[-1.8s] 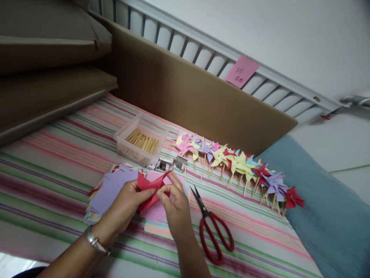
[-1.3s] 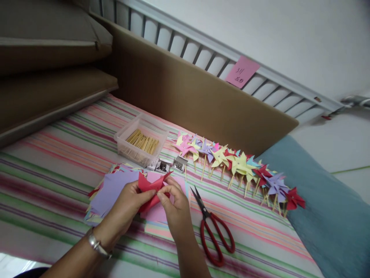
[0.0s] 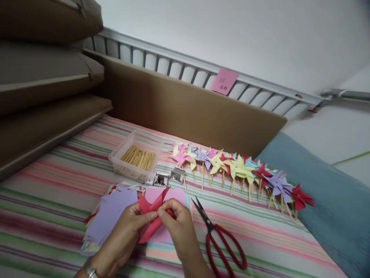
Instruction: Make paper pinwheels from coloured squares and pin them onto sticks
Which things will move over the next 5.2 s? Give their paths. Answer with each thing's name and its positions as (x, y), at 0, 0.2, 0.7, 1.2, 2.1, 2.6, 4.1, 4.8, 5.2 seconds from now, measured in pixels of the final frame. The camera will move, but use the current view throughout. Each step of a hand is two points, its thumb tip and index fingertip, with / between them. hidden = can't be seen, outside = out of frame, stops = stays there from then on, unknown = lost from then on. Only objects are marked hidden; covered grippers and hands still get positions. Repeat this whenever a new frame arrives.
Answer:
red paper pinwheel: (154, 212) (154, 213) (154, 211) (155, 211) (96, 222) (118, 219) (168, 221) (162, 223) (162, 224)
left hand: (161, 211)/(164, 206) (161, 212)/(164, 207) (160, 211)/(163, 207) (160, 212)/(164, 206) (95, 235)/(104, 227) (118, 221)/(122, 216) (160, 214)/(169, 216) (153, 216)/(161, 217) (154, 216)/(160, 217)
right hand: (160, 209)/(160, 213) (159, 209)/(160, 214) (160, 211)/(159, 213) (161, 214)/(157, 203) (130, 165)/(132, 162) unknown

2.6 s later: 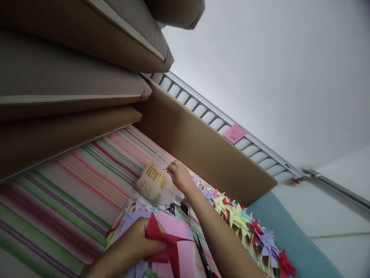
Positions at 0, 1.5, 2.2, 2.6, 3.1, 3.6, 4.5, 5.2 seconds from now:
red paper pinwheel: (165, 246) (197, 258) (191, 260) (191, 260) (191, 258) (190, 257) (190, 255) (172, 218)
wooden stick: hidden (202, 252) (196, 251) (196, 251) (194, 250) (192, 249) hidden (180, 241)
left hand: (168, 248)/(166, 243) (190, 250)/(199, 254) (182, 249)/(190, 252) (182, 249)/(188, 252) (186, 252)/(190, 253) (184, 251)/(190, 252) (184, 249)/(188, 252) (177, 220)/(170, 204)

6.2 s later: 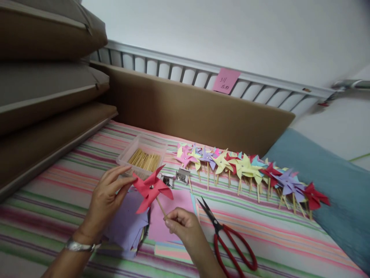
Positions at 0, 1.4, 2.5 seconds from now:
red paper pinwheel: (152, 188) (146, 198) (145, 219)
wooden stick: (161, 208) (161, 214) (165, 218)
left hand: (131, 183)/(138, 178) (139, 202)/(138, 205) (131, 205)/(146, 199)
right hand: (165, 221)/(167, 223) (167, 225)/(168, 228) (176, 216)/(173, 222)

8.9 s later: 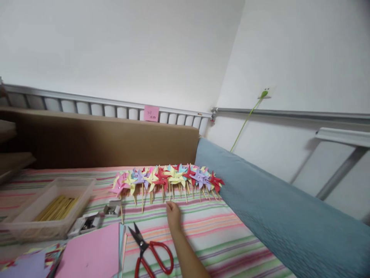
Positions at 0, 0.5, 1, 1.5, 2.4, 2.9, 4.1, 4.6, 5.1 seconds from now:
purple paper square: (24, 266) (24, 266) (24, 266) (24, 266) outside (67, 240) (60, 255) (57, 257) (49, 253)
right hand: (167, 200)/(167, 201) outside outside outside outside (79, 245)/(82, 245) (72, 249)/(74, 246) (66, 253)/(68, 249) (99, 234)/(99, 239)

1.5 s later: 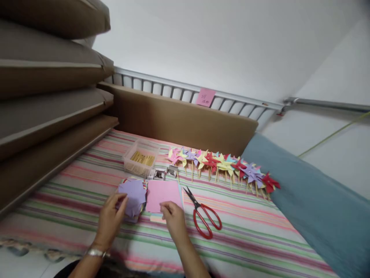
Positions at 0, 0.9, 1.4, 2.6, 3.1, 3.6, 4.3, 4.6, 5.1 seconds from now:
purple paper square: (132, 195) (141, 191) (158, 179) (156, 185) (155, 186) (149, 182) (143, 180) (133, 176) (133, 179)
red-handled scissors: (201, 211) (201, 211) (201, 211) (201, 211) (201, 211) (201, 211) (196, 215) (193, 208) (160, 209)
left hand: (128, 199)/(128, 197) (125, 170)/(123, 169) (145, 176)/(149, 179) (158, 185)/(159, 189) (157, 184)/(158, 185) (153, 182)/(152, 178) (145, 178)/(146, 177) (134, 173)/(138, 173) (134, 175)/(136, 174)
right hand: (162, 207)/(158, 208) (151, 197)/(152, 199) (169, 184)/(170, 185) (163, 185)/(161, 184) (160, 186)/(159, 184) (174, 183)/(173, 186) (197, 222)/(198, 212) (186, 208)/(182, 201) (153, 215)/(150, 211)

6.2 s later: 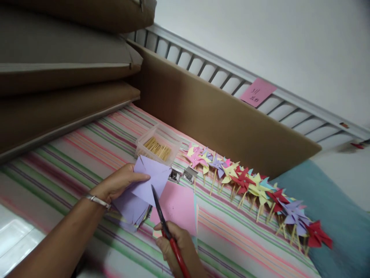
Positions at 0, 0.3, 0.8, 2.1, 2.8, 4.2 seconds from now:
purple paper square: (150, 180) (150, 180) (148, 176) (179, 198) (150, 176) (151, 179)
red-handled scissors: (167, 233) (167, 232) (166, 234) (213, 218) (172, 233) (168, 232)
left hand: (152, 178)/(154, 177) (152, 178)/(154, 177) (149, 174)/(151, 173) (183, 198)/(184, 193) (151, 174)/(151, 175) (152, 178)/(153, 178)
right hand: (155, 240)/(153, 232) (155, 239)/(153, 233) (157, 240)/(155, 234) (194, 210)/(199, 202) (157, 233)/(155, 220) (154, 233)/(153, 224)

